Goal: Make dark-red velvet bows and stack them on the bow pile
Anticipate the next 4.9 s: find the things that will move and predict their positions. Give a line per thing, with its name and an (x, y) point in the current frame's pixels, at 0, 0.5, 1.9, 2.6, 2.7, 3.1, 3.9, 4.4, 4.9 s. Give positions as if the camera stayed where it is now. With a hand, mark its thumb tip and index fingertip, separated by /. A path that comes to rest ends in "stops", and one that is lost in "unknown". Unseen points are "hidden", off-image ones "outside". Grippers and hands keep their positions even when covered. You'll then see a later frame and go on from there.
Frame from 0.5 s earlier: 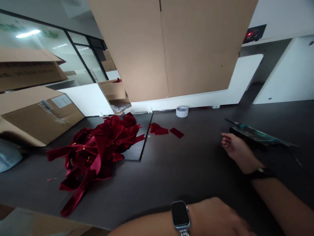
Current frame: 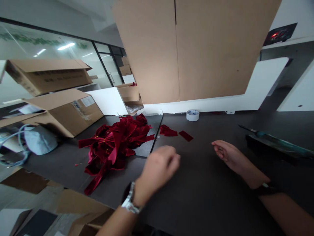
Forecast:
dark-red velvet bow with gold tie: (104, 141) (104, 141) (184, 168) (199, 196) (195, 190) (197, 184) (201, 181) stops
small dark-red velvet strip: (186, 136) (186, 136) (186, 136) (186, 136) (186, 136) (189, 136) (190, 151) (196, 153) (197, 151)
right hand: (213, 143)/(214, 145) (205, 147)/(205, 151) (192, 165)/(188, 164) (206, 198)/(195, 189) (197, 183)/(189, 177) (198, 172)/(190, 171) (195, 153)/(195, 152) (194, 156)/(194, 155) (197, 153)/(198, 155)

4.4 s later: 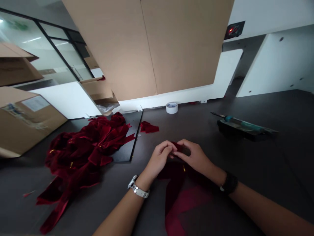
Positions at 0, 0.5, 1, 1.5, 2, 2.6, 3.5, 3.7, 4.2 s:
left hand: (173, 146)/(175, 151) (178, 151)/(176, 147) (178, 149)/(175, 146) (178, 148)/(175, 146) (176, 145)/(174, 148) (179, 147)/(176, 146) (177, 147)/(176, 148) (176, 146)/(175, 148) (174, 144)/(174, 146)
right hand: (175, 151)/(175, 150) (177, 147)/(179, 149) (177, 145)/(179, 145) (178, 145)/(179, 144) (181, 142)/(177, 136) (178, 144)/(180, 145) (177, 145)/(178, 145) (180, 140)/(179, 144) (180, 142)/(178, 141)

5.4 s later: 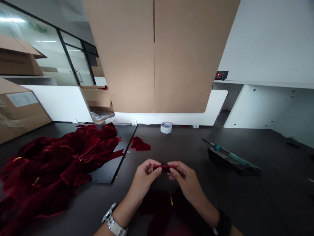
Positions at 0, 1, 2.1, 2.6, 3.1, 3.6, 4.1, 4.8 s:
dark-red velvet bow with gold tie: (171, 205) (171, 205) (171, 205) (171, 205) (171, 205) (170, 205) (167, 197) (168, 194)
small dark-red velvet strip: (164, 168) (167, 169) (172, 167) (172, 171) (172, 166) (171, 175) (169, 178) (169, 173)
left hand: (164, 169)/(161, 166) (165, 168)/(162, 167) (169, 176)/(167, 178) (172, 178)/(167, 182) (171, 177)/(167, 179) (165, 202)/(169, 190) (168, 191)/(167, 178) (169, 187)/(165, 177)
right hand: (170, 167)/(167, 165) (169, 169)/(170, 170) (169, 172)/(169, 167) (178, 161)/(172, 176) (169, 170)/(174, 176) (171, 176)/(171, 178) (168, 180)/(171, 184) (167, 177)/(168, 178)

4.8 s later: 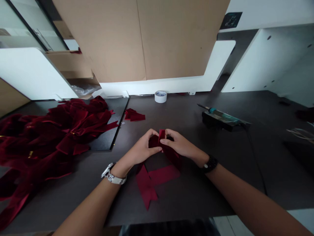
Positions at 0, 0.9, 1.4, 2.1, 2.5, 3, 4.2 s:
dark-red velvet bow with gold tie: (161, 152) (167, 150) (168, 150) (157, 153) (155, 143) (157, 144) (162, 149)
left hand: (162, 147)/(159, 140) (163, 148)/(167, 141) (165, 149)/(169, 142) (158, 142)/(158, 139) (155, 135)/(152, 139) (161, 139)/(157, 143) (163, 142)/(157, 143)
right hand: (160, 140)/(161, 140) (163, 138)/(164, 139) (164, 140)/(167, 142) (162, 146)/(156, 147) (163, 145)/(153, 139) (160, 141)/(164, 145) (161, 140)/(165, 140)

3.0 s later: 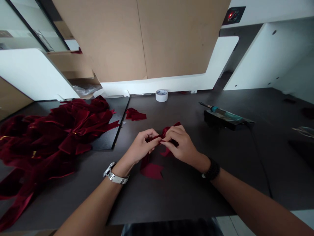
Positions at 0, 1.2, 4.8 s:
dark-red velvet bow with gold tie: (159, 144) (164, 148) (142, 123)
teal soldering iron taped to a black box: (225, 118) (225, 118) (207, 138)
left hand: (163, 138)/(159, 142) (165, 141)/(159, 142) (139, 124)/(136, 127)
right hand: (162, 140)/(166, 144) (163, 139)/(167, 139) (204, 149)/(192, 149)

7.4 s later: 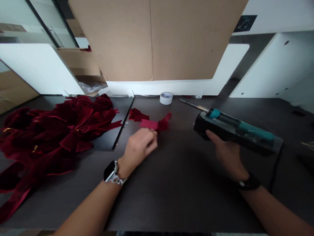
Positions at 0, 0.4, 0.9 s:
dark-red velvet bow with gold tie: (155, 126) (175, 157) (182, 160)
teal soldering iron taped to a black box: hidden (238, 124) (231, 123)
left hand: (153, 137)/(154, 140) (173, 164)/(175, 167) (180, 169)/(179, 173)

